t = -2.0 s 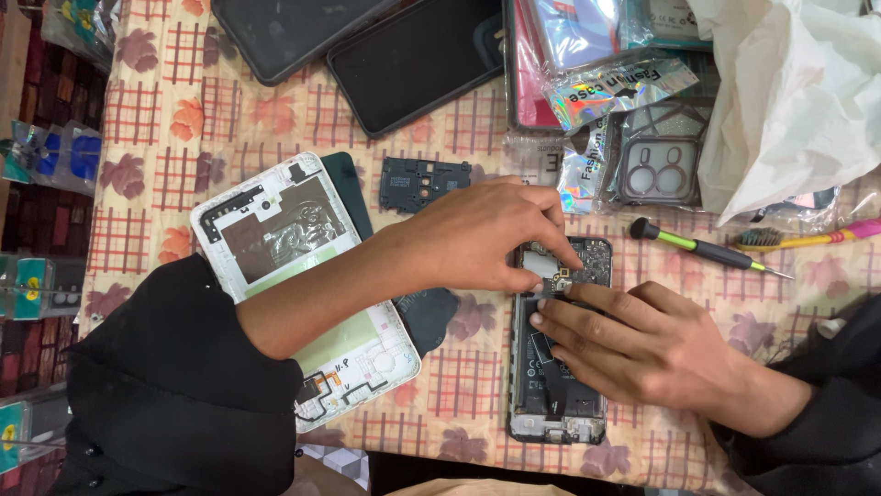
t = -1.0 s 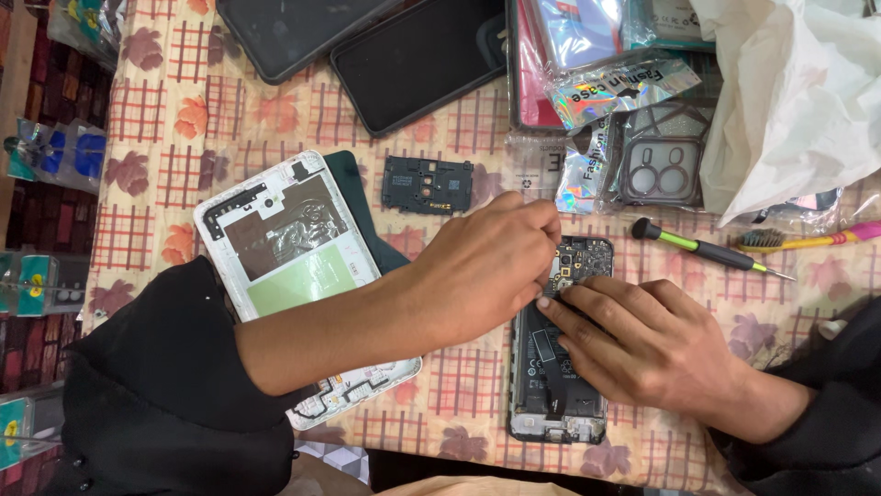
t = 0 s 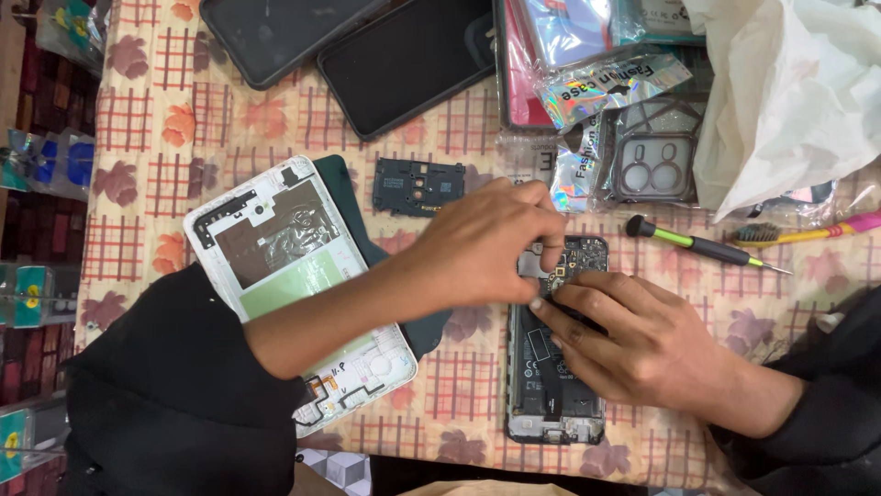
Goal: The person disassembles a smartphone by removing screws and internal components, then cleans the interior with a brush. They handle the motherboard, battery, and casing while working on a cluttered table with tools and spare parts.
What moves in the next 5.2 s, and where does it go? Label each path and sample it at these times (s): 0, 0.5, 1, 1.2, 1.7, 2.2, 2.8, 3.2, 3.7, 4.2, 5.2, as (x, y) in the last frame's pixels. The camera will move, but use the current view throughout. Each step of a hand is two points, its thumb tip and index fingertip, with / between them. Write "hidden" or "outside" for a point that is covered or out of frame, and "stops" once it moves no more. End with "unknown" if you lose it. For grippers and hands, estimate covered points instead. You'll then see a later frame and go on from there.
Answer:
black plastic motherboard cover: (418, 187) (418, 187) (418, 187) (418, 187) (418, 187) (434, 190) (507, 253) (550, 223) (557, 268) stops
green and black screwdriver: (706, 247) (706, 247) (706, 247) (706, 247) (706, 247) (683, 244) (706, 205) (711, 188) (714, 201) (715, 226) (685, 259)
left hand: (531, 292)/(540, 263) (530, 298)/(542, 267) (527, 285)/(539, 255) (528, 286)/(538, 254) (530, 286)/(518, 263) (386, 203)/(406, 160) (484, 262)/(509, 230) (532, 217)/(557, 196) (544, 265)/(564, 242) (545, 295)/(554, 243) (545, 290)/(584, 260)
right hand: (571, 334)/(540, 304) (569, 332)/(540, 304) (568, 335)/(537, 306) (569, 334)/(536, 303) (570, 306)/(549, 287) (666, 256)/(684, 229) (712, 217)/(727, 195) (674, 203)/(826, 161) (674, 210)/(849, 187) (682, 235)/(857, 241) (653, 266)/(800, 276)

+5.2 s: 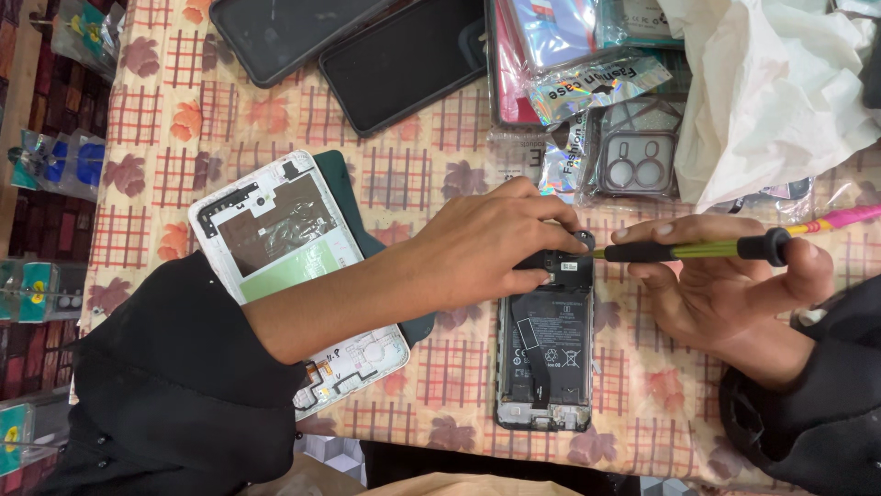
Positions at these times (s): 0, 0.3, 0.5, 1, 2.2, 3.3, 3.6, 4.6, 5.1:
green and black screwdriver: (674, 251) (669, 255) (662, 259) (605, 243) (609, 284) (615, 267) (626, 248) (629, 256) (678, 228)
left hand: (540, 284)/(578, 255) (541, 283)/(579, 256) (538, 284)/(578, 256) (542, 289)/(570, 247) (533, 292)/(581, 256) (523, 272)/(553, 236) (521, 281)/(554, 241) (538, 282)/(541, 229) (544, 256)/(577, 226)
right hand: (645, 260)/(781, 261) (639, 256)/(774, 267) (633, 263)/(749, 265) (579, 268)/(636, 217) (592, 291)/(640, 294) (600, 287)/(642, 273) (586, 278)/(666, 229) (608, 266)/(673, 229) (613, 244)/(738, 206)

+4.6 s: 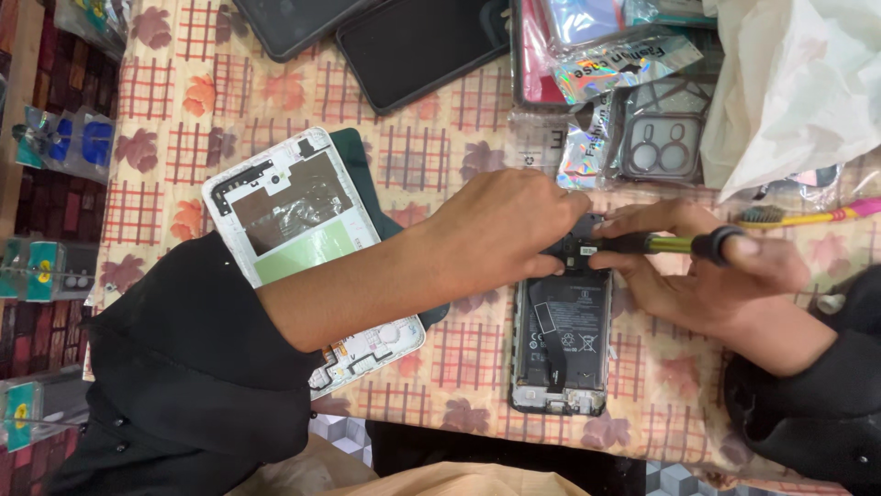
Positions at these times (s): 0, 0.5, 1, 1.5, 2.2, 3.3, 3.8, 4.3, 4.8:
green and black screwdriver: (652, 244) (705, 216) (674, 254) (652, 252) (651, 246) (657, 245) (664, 238) (675, 236) (664, 250)
left hand: (552, 269)/(557, 214) (559, 243)/(596, 212) (555, 272)/(565, 217) (548, 272)/(561, 225) (550, 270)/(564, 216) (557, 267)/(557, 212) (555, 273)/(556, 210) (542, 266)/(547, 225) (551, 267)/(554, 211)
right hand: (626, 254)/(703, 217) (633, 232)/(774, 194) (647, 285)/(695, 230) (624, 264)/(729, 232) (612, 258)/(734, 241) (617, 264)/(712, 239) (625, 244)/(731, 222) (645, 249)/(738, 229) (636, 267)/(731, 243)

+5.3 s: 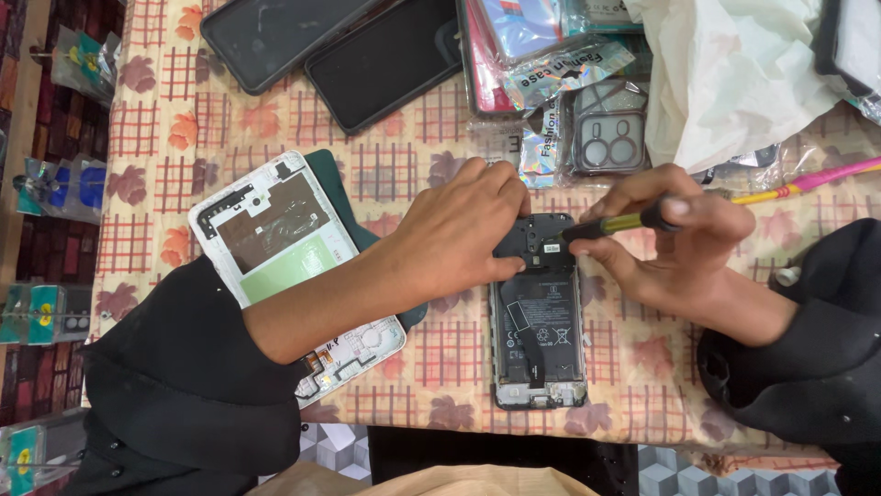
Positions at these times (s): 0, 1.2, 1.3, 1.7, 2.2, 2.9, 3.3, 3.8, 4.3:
black plastic motherboard cover: (533, 244) (533, 244) (533, 244) (536, 241) (492, 204) (432, 152) (400, 169) stops
green and black screwdriver: (608, 225) (592, 217) (591, 218) (616, 229) (649, 268) (633, 245) (622, 289) (632, 307) (627, 295)
left hand: (514, 272)/(512, 216) (510, 270)/(508, 217) (509, 273)/(509, 221) (513, 266)/(521, 212) (437, 162)/(445, 138) (431, 195)/(408, 176) (495, 258)/(506, 233) (504, 265)/(521, 235) (501, 262)/(522, 238)
right hand: (578, 238)/(660, 197) (585, 236)/(641, 202) (566, 259)/(636, 198) (596, 268)/(653, 224) (725, 290)/(608, 267) (694, 285)/(632, 264) (575, 269)/(561, 267) (581, 292)/(565, 292) (569, 292)/(562, 287)

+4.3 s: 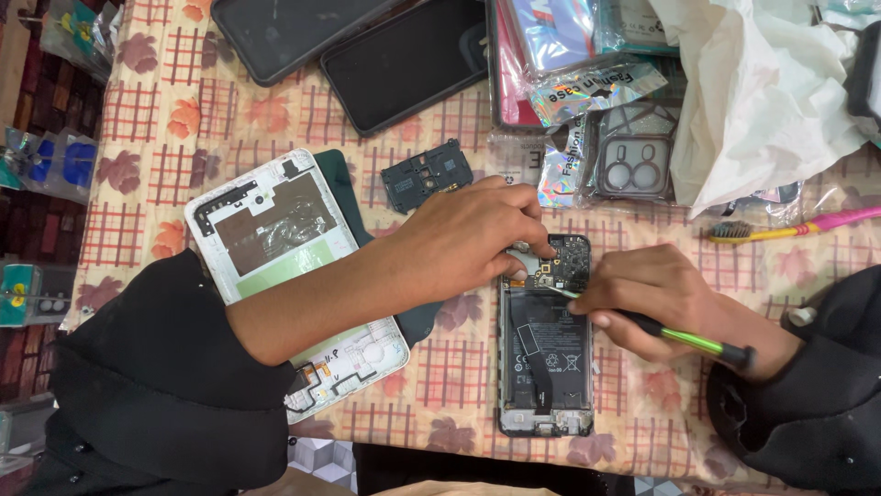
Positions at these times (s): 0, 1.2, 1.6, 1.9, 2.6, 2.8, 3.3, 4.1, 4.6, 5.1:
green and black screwdriver: (647, 325) (665, 339) (646, 333) (621, 293) (603, 298) (599, 286) (631, 298) (643, 290) (680, 321) (691, 260)
yellow and pink toothbrush: (818, 225) (818, 225) (818, 225) (818, 225) (818, 225) (818, 225) (818, 225) (818, 225) (818, 225) (853, 230)
phone motherboard: (549, 266) (549, 266) (549, 266) (549, 266) (547, 268) (547, 268) (555, 266) (370, 152) stops
left hand: (519, 280)/(542, 258) (521, 281)/(543, 256) (515, 287)/(542, 250) (514, 288)/(546, 219) (510, 300)/(515, 258) (513, 314)/(517, 249) (533, 282)/(524, 261) (344, 114)/(343, 95) (456, 211)/(486, 167) (541, 410)/(598, 377)
right hand: (587, 316)/(580, 312) (601, 327)/(617, 321) (583, 313)/(600, 301) (574, 276)/(582, 262) (569, 279)/(568, 263) (560, 274)/(568, 246) (576, 271)/(606, 259) (595, 260)/(617, 251) (696, 312)/(656, 288) (744, 250)/(760, 218)

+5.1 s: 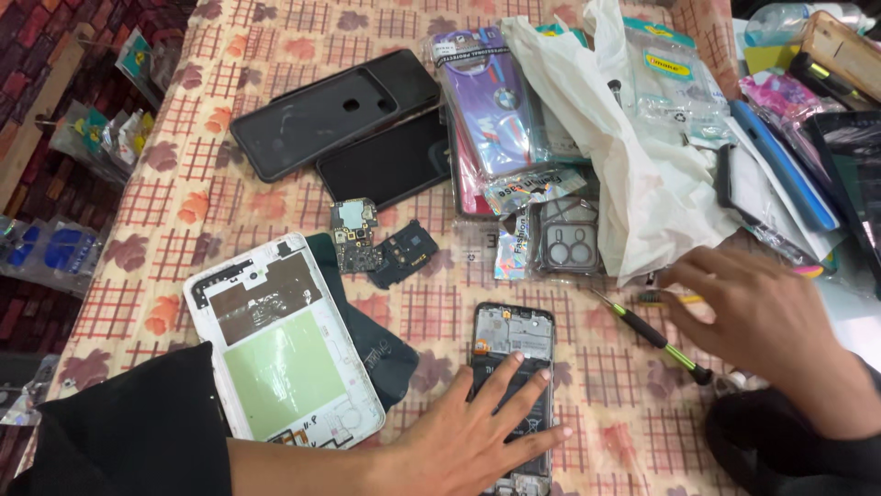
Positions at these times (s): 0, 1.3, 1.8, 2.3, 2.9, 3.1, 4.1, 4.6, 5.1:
yellow and pink toothbrush: (730, 289) (581, 334) (562, 355) (572, 345) (569, 331) (572, 330) (589, 324) (603, 327) (597, 328)
left hand: (511, 463)/(560, 427) (533, 488)/(550, 413) (529, 491)/(547, 407) (521, 487)/(543, 402) (524, 467)/(546, 394) (509, 431)/(547, 391) (497, 425)/(539, 394) (494, 425)/(545, 402) (472, 411)/(547, 392)
right hand: (664, 310)/(671, 284) (617, 343)/(580, 307) (599, 361)/(554, 328) (612, 345)/(568, 318) (575, 350)/(579, 322) (576, 339)/(575, 315) (597, 326)/(583, 311) (609, 338)/(598, 317) (602, 346)/(593, 319)

